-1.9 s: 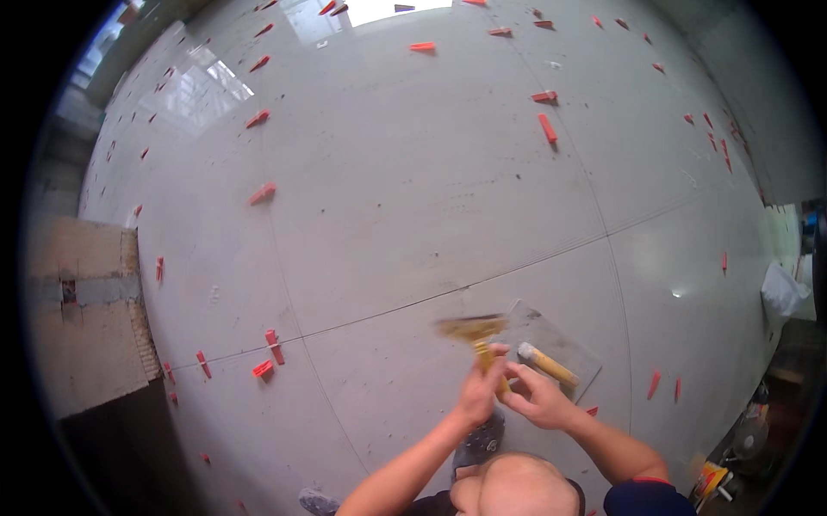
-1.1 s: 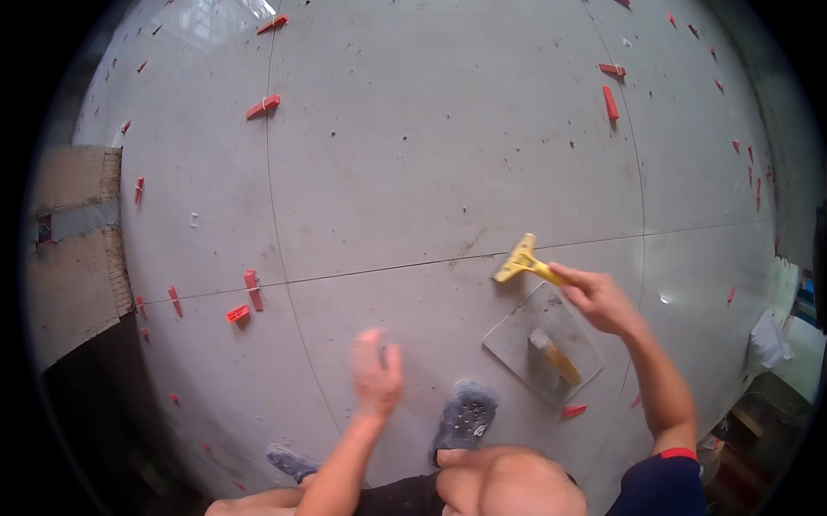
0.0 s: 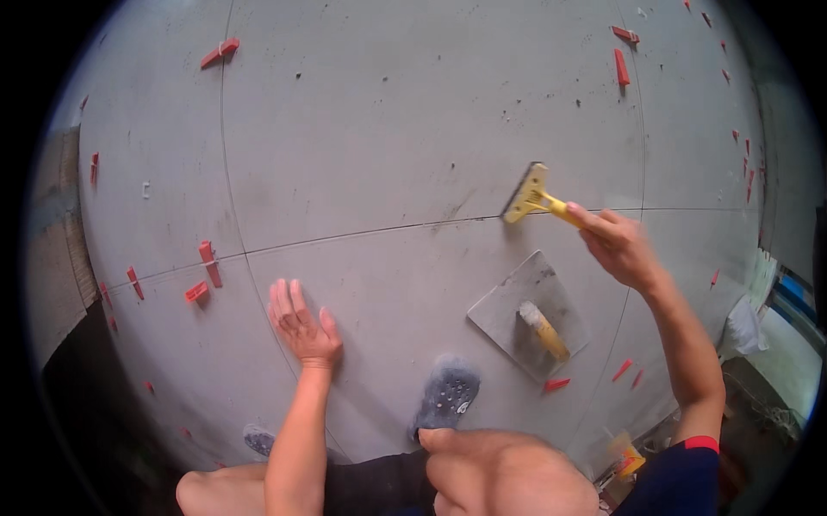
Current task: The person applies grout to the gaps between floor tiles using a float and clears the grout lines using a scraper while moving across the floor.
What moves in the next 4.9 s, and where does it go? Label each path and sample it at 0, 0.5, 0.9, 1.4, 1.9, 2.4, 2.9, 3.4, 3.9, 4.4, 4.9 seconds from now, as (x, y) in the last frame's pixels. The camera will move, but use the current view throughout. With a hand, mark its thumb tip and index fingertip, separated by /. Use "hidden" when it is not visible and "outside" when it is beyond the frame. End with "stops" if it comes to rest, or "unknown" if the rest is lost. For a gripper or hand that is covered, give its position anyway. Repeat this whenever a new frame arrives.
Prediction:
yellow scraper: (543, 201) (499, 202) (471, 202) (493, 274) (465, 282) (573, 260) (344, 274) (173, 375) (165, 407) (151, 404) (148, 389)
grey float with yellow handle: (543, 329) (543, 329) (543, 329) (543, 329) (543, 329) (543, 329) (543, 329) (503, 307) (367, 282) (236, 271) (343, 233)
red tile wedge: (209, 263) (209, 263) (209, 263) (209, 263) (209, 263) (209, 263) (209, 263) (209, 263) (209, 263) (160, 284) (127, 305)
red tile wedge: (196, 292) (196, 292) (196, 292) (196, 292) (196, 292) (196, 292) (196, 292) (196, 292) (196, 292) (164, 314) (128, 332)
right hand: (581, 234)/(564, 206) (559, 230)/(537, 206) (537, 231)/(512, 205) (509, 329)/(496, 301) (453, 324)/(441, 302) (564, 306)/(575, 280) (513, 340)/(516, 307) (508, 321)/(507, 291) (361, 280)/(359, 242) (242, 274)/(245, 254) (352, 260)/(365, 240)

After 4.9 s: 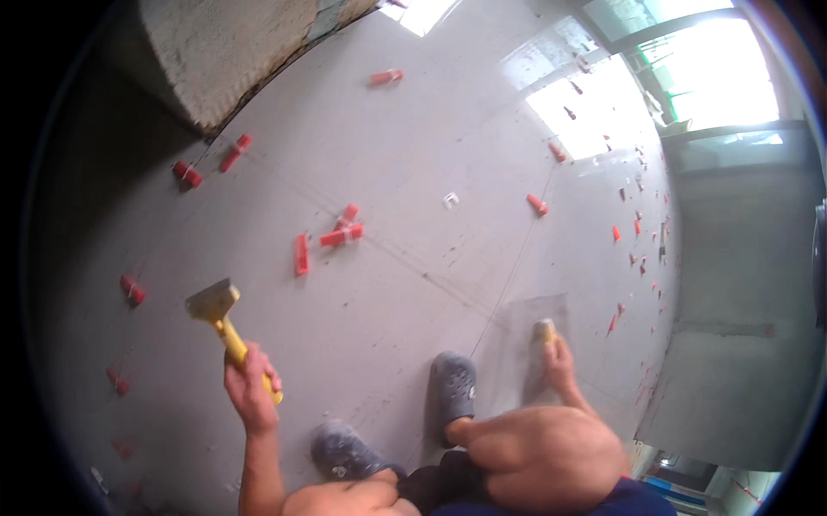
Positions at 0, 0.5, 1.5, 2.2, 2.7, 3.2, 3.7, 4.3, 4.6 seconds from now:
yellow scraper: (226, 329) (193, 378) (213, 441) (369, 334) (499, 328) (464, 285) (509, 317) stops
grey float with yellow handle: (543, 341) (547, 203) (304, 206) (305, 388) stops
red tile wedge: (235, 152) (235, 152) (190, 181) hidden hidden hidden hidden hidden hidden
left hand: (246, 351)/(251, 350) (220, 393)/(221, 390) (243, 443)/(248, 442) (398, 379)/(389, 358) (288, 376)/(284, 384) (286, 374)/(283, 385) (280, 379)/(279, 390) stops
right hand: (544, 353)/(542, 348) (540, 190)/(535, 198) (296, 205)/(303, 199) (416, 358)/(398, 330) (511, 341)/(510, 333) (491, 309)/(492, 301) (528, 332)/(520, 348) stops

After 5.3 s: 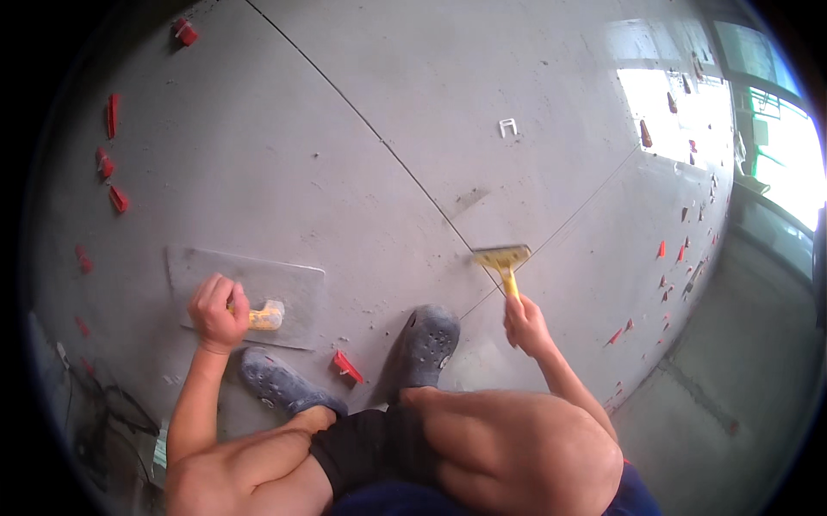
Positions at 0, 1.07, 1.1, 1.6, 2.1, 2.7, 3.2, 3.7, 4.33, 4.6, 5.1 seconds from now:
yellow scraper: (505, 271) (496, 305) (494, 303) (463, 309) (479, 299) (526, 303) (517, 300) (500, 267) (505, 281) (499, 319) (504, 299)
right hand: (515, 301)/(513, 320) (502, 343)/(503, 324) (498, 341)/(499, 325) (460, 317)/(448, 326) (475, 314)/(461, 322) (524, 332)/(513, 331) (523, 319)/(513, 333) (512, 296)/(506, 316) (516, 315)/(521, 301) (519, 342)/(525, 329) (523, 325)/(529, 319)

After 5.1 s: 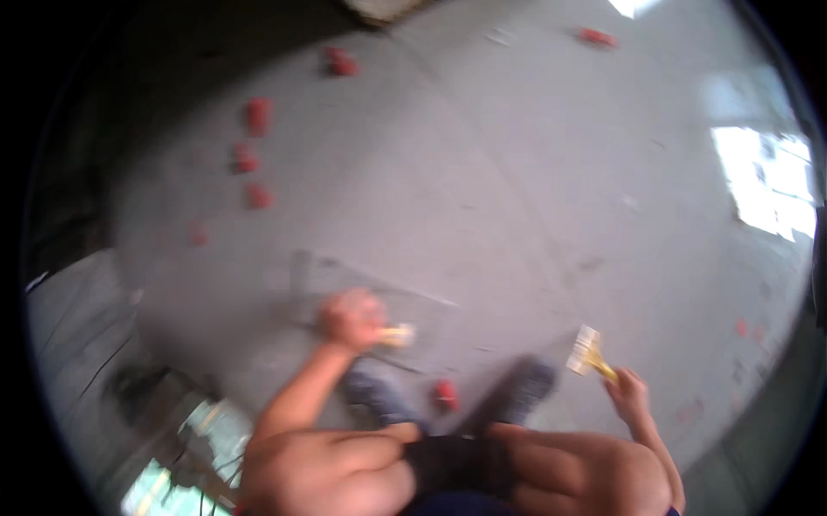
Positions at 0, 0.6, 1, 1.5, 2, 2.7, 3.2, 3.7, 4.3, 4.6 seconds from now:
yellow scraper: (594, 359) (621, 355) (589, 273) (548, 278) (607, 274) (509, 131) (322, 107) (190, 57) (233, 80) (159, 133)
grey float with yellow handle: (379, 328) (366, 323) (334, 310) (290, 155) (397, 106) (237, 202) (219, 260) (188, 275) (172, 293) (153, 282)
red tile wedge: (244, 157) (244, 157) (244, 157) (283, 92) hidden hidden hidden hidden hidden hidden
red tile wedge: (258, 116) (258, 116) (258, 116) (267, 86) hidden hidden hidden hidden hidden hidden
red tile wedge: (258, 196) (258, 196) (258, 196) (307, 132) hidden hidden hidden hidden hidden hidden
left hand: (374, 312)/(369, 317) (391, 322)/(357, 292) (328, 283)/(342, 291) (310, 162)/(306, 168) (447, 104)/(427, 101) (252, 209)/(259, 212) (221, 268)/(237, 262) (195, 277)/(209, 270) (188, 294)/(202, 291) (197, 314)/(202, 323)
right hand: (605, 385)/(611, 380) (629, 377)/(636, 374) (602, 299)/(609, 288) (564, 310)/(575, 310) (624, 335)/(630, 348) (518, 169)/(530, 147) (351, 104)/(371, 111) (199, 57)/(216, 47) (243, 76)/(257, 66) (174, 127)/(181, 123)

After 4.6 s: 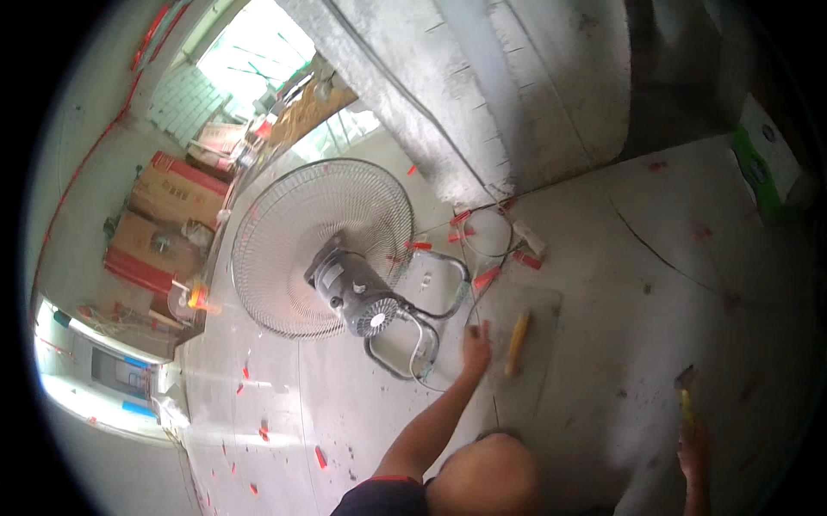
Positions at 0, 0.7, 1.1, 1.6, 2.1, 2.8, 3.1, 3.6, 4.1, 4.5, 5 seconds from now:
yellow scraper: (686, 397) (632, 407) stops
grey float with yellow handle: (518, 344) (518, 344) (518, 344) (504, 340) (452, 252) (615, 397) (701, 410) (710, 483) (702, 493) (707, 498) (714, 420)
electric floor fan: (339, 271) (315, 275) (276, 257) (272, 265) (272, 265) hidden hidden hidden hidden hidden hidden
fan power cord: (470, 310) (470, 310) (470, 310) (430, 294) (428, 267) (464, 266) hidden hidden hidden hidden hidden
left hand: (461, 339)/(449, 335) (392, 316)/(384, 304) (339, 293)/(330, 282) (439, 300)/(439, 286) (427, 285)/(432, 270) (574, 424)/(575, 421) (589, 421)/(592, 406) (639, 413)/(645, 399) (613, 349)/(617, 350) (579, 336)/(585, 336) (575, 328)/(567, 326)
right hand: (669, 429)/(668, 429) (632, 434)/(643, 421) (538, 344)/(562, 326) (500, 352)/(516, 333) (453, 266)/(454, 267) (605, 410)/(623, 388) (698, 406)/(707, 404) (709, 490)/(714, 491) (706, 500)/(713, 501) (703, 500)/(704, 500) (710, 426)/(711, 430)

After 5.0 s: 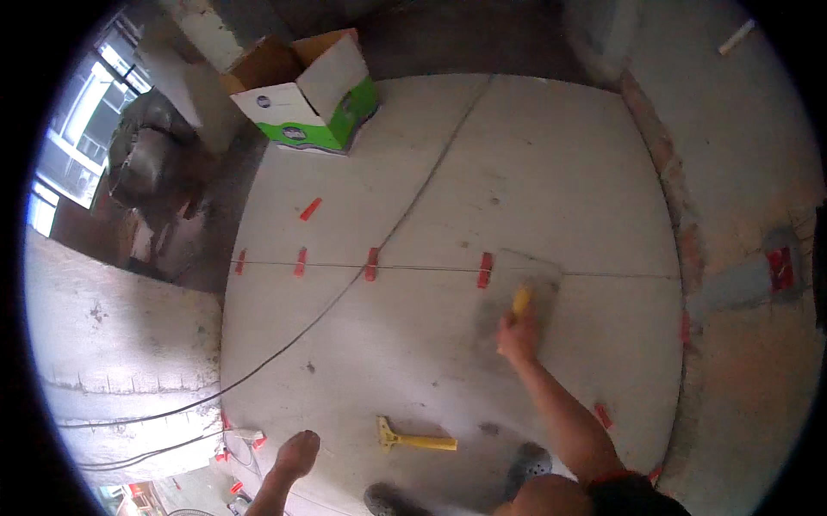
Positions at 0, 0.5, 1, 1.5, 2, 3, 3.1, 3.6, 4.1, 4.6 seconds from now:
grey float with yellow handle: (521, 307) (541, 317) (577, 301) (492, 327) (412, 314) (399, 312) (380, 308) (392, 319) (363, 313) (302, 276)
red tile wedge: (371, 263) (371, 263) (371, 263) (371, 263) (336, 270) hidden hidden hidden hidden hidden
left hand: (317, 447)/(317, 446) (319, 418)/(314, 415) (295, 388)/(285, 381) (288, 384)/(278, 380) (297, 384)/(282, 379) (298, 389)/(279, 381) (299, 388)/(280, 380) (299, 392)/(281, 384) (303, 394)/(284, 383) (306, 392)/(286, 381)
right hand: (523, 316)/(534, 309) (511, 320)/(520, 310) (562, 303)/(567, 300) (452, 315)/(475, 299) (410, 319)/(425, 305) (370, 313)/(387, 299) (367, 312)/(386, 298) (353, 321)/(371, 304) (354, 324)/(367, 303) (300, 278)/(299, 262)

